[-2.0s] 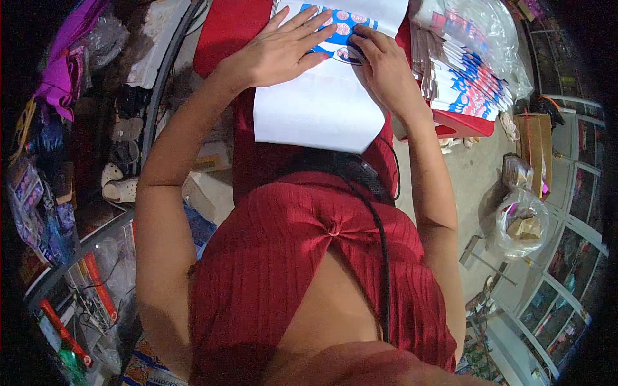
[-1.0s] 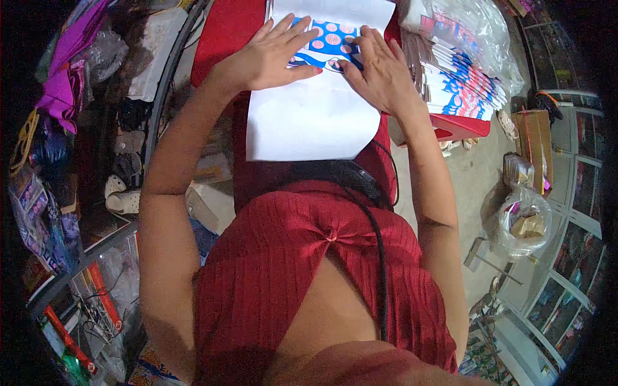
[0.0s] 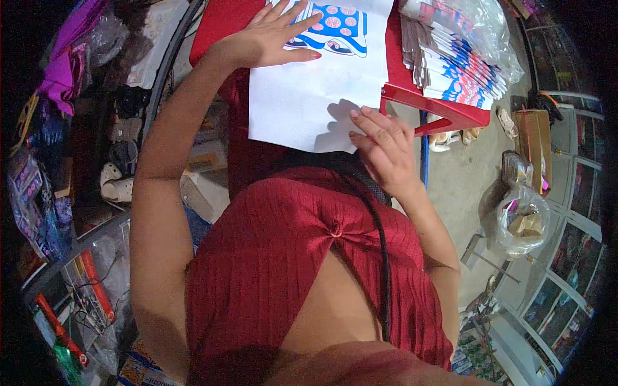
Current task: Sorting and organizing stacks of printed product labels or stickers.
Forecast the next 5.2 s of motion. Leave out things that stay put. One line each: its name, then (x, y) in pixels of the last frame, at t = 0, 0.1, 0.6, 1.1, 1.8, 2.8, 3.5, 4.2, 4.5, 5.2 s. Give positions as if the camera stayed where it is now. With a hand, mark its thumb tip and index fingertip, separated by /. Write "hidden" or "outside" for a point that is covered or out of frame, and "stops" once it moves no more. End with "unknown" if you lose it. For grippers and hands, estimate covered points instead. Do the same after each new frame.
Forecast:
paper sheet printed with a blue and pink figure: (323, 72) (321, 72) (324, 52) (323, 45) (338, 49) (335, 49) (331, 50) (327, 44) (328, 37) (332, 33)
right hand: (360, 148)/(355, 139) (369, 142)/(365, 133) (397, 43)/(394, 47) (375, 28)/(383, 34) (376, 27)/(388, 30) (379, 43)/(379, 31) (355, 57)/(351, 29) (363, 89)/(364, 60) (355, 84)/(359, 54) (443, 54)/(455, 33)

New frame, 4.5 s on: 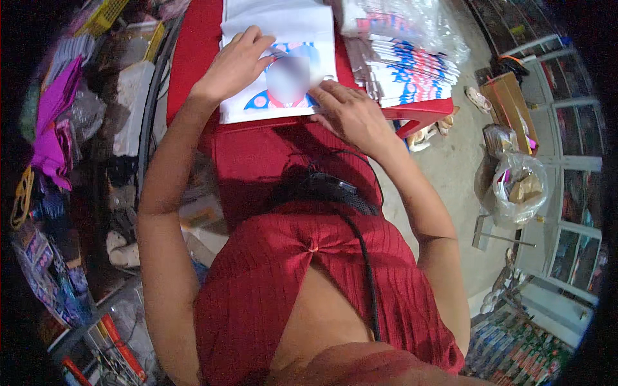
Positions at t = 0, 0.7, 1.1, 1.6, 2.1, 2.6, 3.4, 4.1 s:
paper sheet printed with a blue and pink figure: (282, 79) (285, 73) (321, 61) (386, 64) (381, 61) (385, 66) (378, 58) (389, 37)
clear plastic bag of printed papers: (401, 21) (401, 21) (390, 12) (381, 1) (390, 5) (391, 12) (402, 1) (399, 3)
left hand: (272, 57)/(272, 35) (269, 46)/(267, 46) (301, 31)/(302, 33) (393, 35)/(390, 26) (384, 23)/(381, 6) (373, 0)/outside outside outside
right hand: (317, 116)/(312, 88) (387, 62)/(392, 38) (424, 40)/(421, 19) outside (381, 88)/(382, 39) (383, 100)/(381, 46) (375, 80)/(359, 45) (403, 57)/(391, 34)

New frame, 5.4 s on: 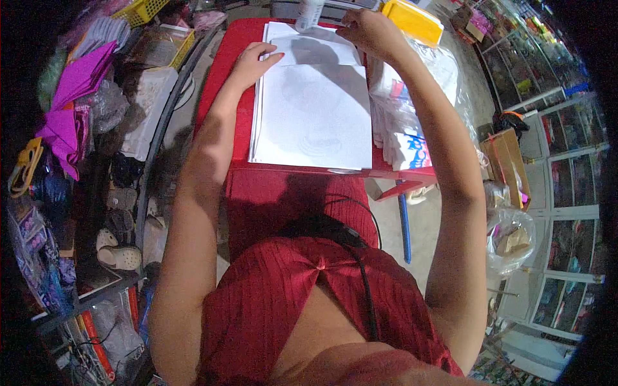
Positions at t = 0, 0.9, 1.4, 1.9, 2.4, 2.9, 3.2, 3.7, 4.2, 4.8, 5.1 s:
paper sheet printed with a blue and pink figure: (313, 101) (309, 102) (306, 111) (299, 108) (290, 105) (303, 141) (299, 139) (299, 142) (293, 152) (294, 152) (299, 153)
left hand: (282, 57)/(274, 47) (281, 53)/(276, 40) (278, 55)/(273, 40) (274, 49)/(274, 38) (276, 44)/(277, 37) (279, 97)/(278, 73) (286, 111)/(282, 78) (279, 115)/(269, 74) (254, 94)/(253, 77) (264, 101)/(253, 75) (256, 94)/(252, 89)
right hand: (342, 28)/(349, 24) (306, 12)/(320, 8) (301, 21)/(322, 26) (347, 88)/(349, 63) (327, 93)/(317, 73) (354, 122)/(344, 109) (352, 134)/(343, 125) (352, 120)/(343, 114) (347, 137)/(341, 126) (346, 141)/(340, 128) (345, 145)/(342, 135)

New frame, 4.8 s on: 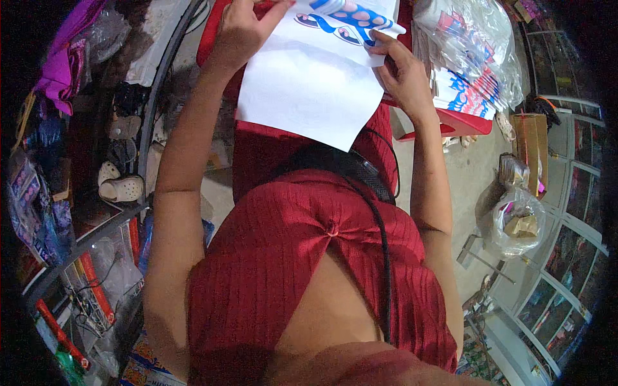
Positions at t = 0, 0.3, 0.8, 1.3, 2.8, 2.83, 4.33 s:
paper sheet printed with a blue and pink figure: (319, 66) (324, 68) (325, 79) (325, 73) (323, 73) (324, 73) (317, 76)
left hand: (288, 5)/outside outside (292, 25)/(293, 7) (292, 43)/(287, 20) (289, 43)/(286, 14) (289, 42)/(286, 14) (286, 44)/(288, 5)
right hand: (380, 63)/(376, 48) (379, 67)/(377, 56) (389, 73)/(383, 60) (389, 80)/(384, 68) (387, 85)/(378, 69) (387, 85)/(378, 69) (378, 75)/(380, 64)

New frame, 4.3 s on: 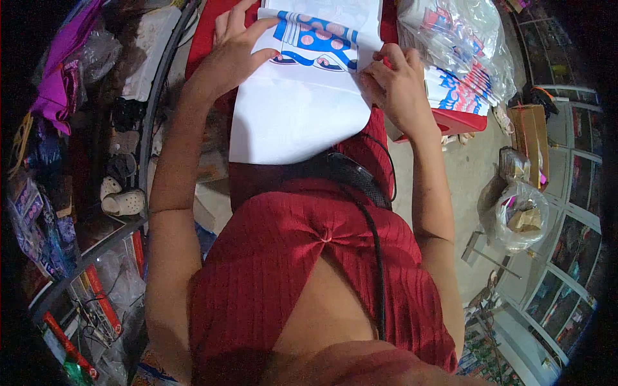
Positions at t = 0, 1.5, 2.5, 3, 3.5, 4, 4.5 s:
paper sheet printed with a blue and pink figure: (304, 85) (309, 84) (309, 85) (309, 87) (308, 59) (311, 53) (318, 56)
left hand: (272, 55)/(271, 15) (306, 65)/(320, 44) (295, 74)/(293, 19) unknown
right hand: (365, 79)/(366, 68) (334, 67)/(324, 47) (356, 81)/(372, 47) (340, 153)/(327, 140) (356, 48)/(356, 41) (350, 36)/(358, 28) (356, 37)/(364, 29)

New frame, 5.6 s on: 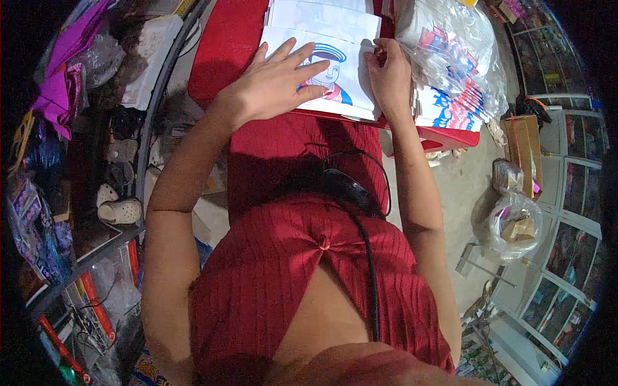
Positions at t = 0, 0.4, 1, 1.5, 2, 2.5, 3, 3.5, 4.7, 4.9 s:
paper sheet printed with a blue and pink figure: (323, 75) (323, 75) (323, 77) (318, 75) (317, 82) (316, 73) (310, 78) (317, 72) (364, 70) (474, 101)
right hand: (370, 56)/(377, 44) (370, 52)/(380, 42) (352, 72)/(349, 52) (320, 123)/(318, 80) (349, 128)/(344, 89) (299, 120)/(320, 81) (328, 122)/(341, 85) (352, 115)/(368, 87) (367, 122)/(378, 96) (439, 120)/(471, 111)

